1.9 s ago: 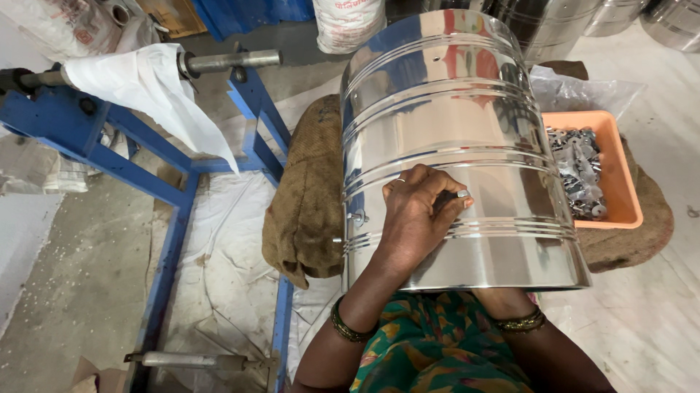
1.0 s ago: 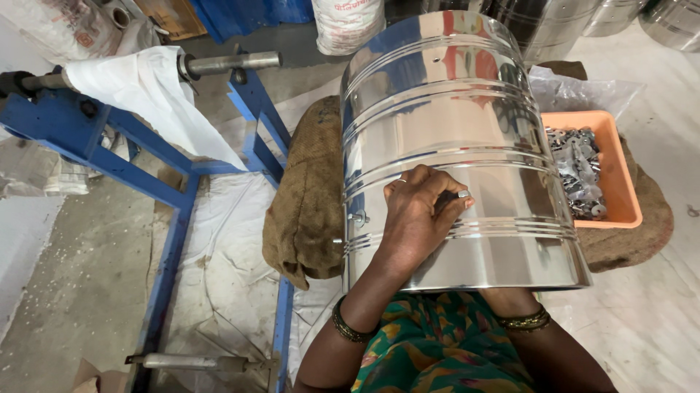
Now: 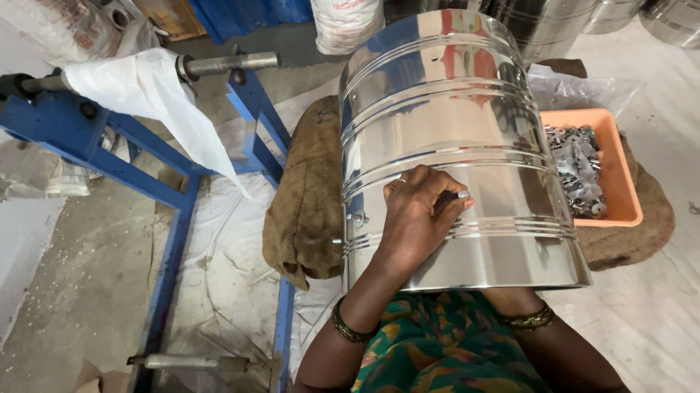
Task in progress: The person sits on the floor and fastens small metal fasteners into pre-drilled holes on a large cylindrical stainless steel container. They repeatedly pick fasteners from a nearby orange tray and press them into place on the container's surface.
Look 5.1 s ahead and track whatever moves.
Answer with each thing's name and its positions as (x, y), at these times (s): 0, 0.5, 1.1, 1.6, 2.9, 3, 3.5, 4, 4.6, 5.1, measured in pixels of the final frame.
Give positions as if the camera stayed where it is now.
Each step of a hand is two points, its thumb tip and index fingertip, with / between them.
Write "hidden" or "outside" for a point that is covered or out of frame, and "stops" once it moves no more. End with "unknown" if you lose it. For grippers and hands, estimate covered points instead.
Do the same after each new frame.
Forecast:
right hand: (481, 235)/(464, 227) (492, 227)/(467, 218) stops

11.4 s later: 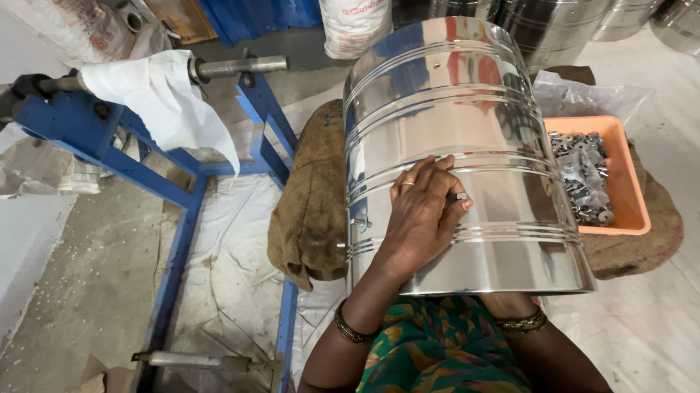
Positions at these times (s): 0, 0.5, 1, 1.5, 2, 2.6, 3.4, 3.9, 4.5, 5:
left hand: (467, 205)/(457, 191) (466, 201)/(462, 191) (465, 203)/(459, 186) (464, 204)/(464, 194) (468, 204)/(462, 189) (471, 204)/(455, 175) (467, 204)/(472, 180) (468, 199)/(443, 153) (466, 202)/(445, 152) (461, 208)/(470, 196)

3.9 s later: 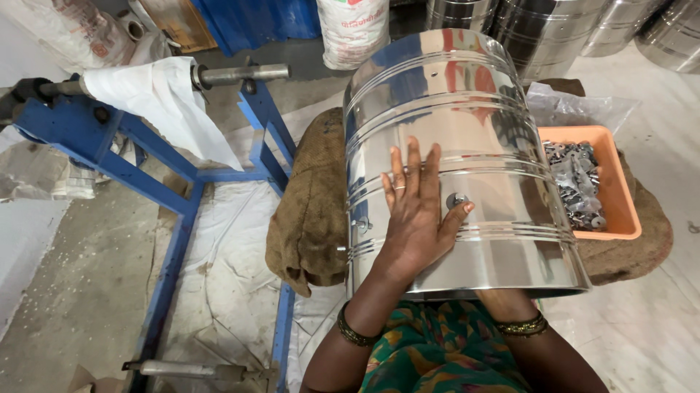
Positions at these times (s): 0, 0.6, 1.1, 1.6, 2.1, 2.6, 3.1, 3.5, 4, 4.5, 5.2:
metal fastener with washer: (458, 200) (456, 197) (458, 201) (457, 200) (456, 198) (455, 197) (452, 197) (454, 196) (452, 198) (417, 203) (379, 207)
left hand: (466, 198)/(441, 154) (463, 201)/(443, 153) (458, 208)/(467, 196) (459, 207)/(461, 196) (459, 207)/(454, 192) (457, 207)/(455, 193) (459, 208)/(453, 196) (458, 205)/(455, 194) (455, 205)/(450, 194) (421, 207)/(418, 200) (378, 210)/(378, 206)

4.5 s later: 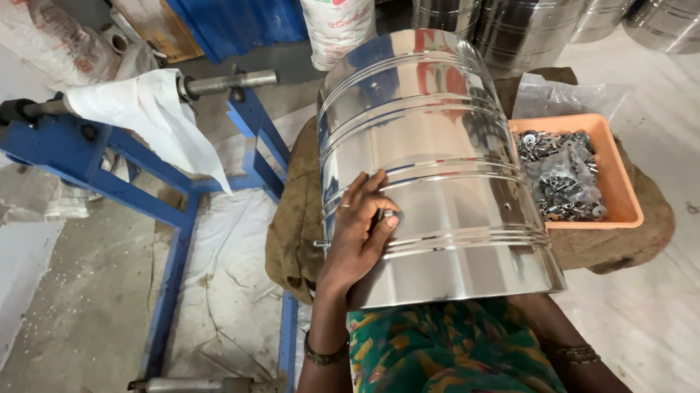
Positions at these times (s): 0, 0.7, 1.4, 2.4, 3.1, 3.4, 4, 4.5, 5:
large stainless steel container: (424, 166) (414, 163) (421, 159) (434, 163) (453, 160) (451, 163) (449, 164) (446, 165) (440, 167)
metal fastener with washer: (387, 214) (351, 220) (332, 226) (331, 233) stops
left hand: (395, 217)/(393, 209) (354, 220)/(355, 216) (335, 226)/(336, 224) (451, 239)/(437, 191) (425, 241)/(417, 206) (427, 243)/(415, 211) (429, 242)/(416, 216) stops
right hand: (497, 250)/(486, 237) (518, 296)/(519, 296) (541, 281)/(542, 254) (541, 302)/(539, 256) (584, 216)/(584, 211) (563, 193)/(565, 189) (565, 193)/(567, 189) (551, 189)/(552, 193) (539, 194)/(543, 196)

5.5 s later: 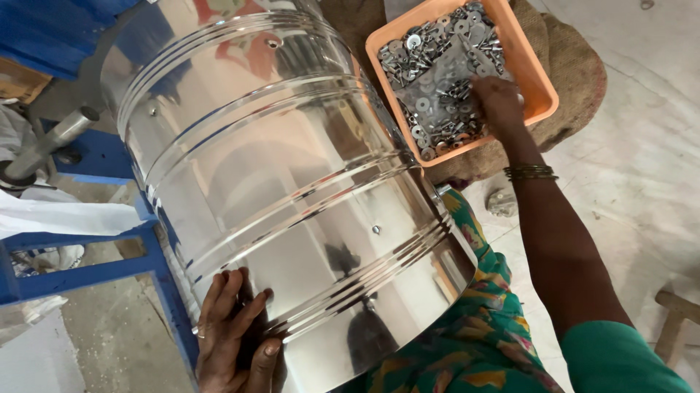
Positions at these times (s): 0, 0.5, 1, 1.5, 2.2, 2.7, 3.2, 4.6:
large stainless steel container: (289, 190) (290, 192) (284, 197) (270, 202) stops
flat round washer: hidden hidden hidden (269, 340) (233, 317) (235, 319) (222, 315) (246, 325)
small metal bolt: hidden hidden hidden (303, 334) (287, 312) (289, 252) (295, 271) (227, 328)
left hand: (278, 335)/(262, 296) (275, 338)/(260, 300) (270, 331)/(253, 296) (262, 350)/(241, 335) (234, 325)/(224, 313) (233, 327)/(225, 305) (226, 326)/(216, 304) (249, 333)/(242, 321)
right hand: (472, 81)/(472, 98) (424, 110)/(422, 95) (443, 83)/(450, 90) (255, 324)/(271, 322) (270, 298)/(237, 298) (267, 235)/(253, 230) (251, 246)/(254, 255) (164, 288)/(177, 290)

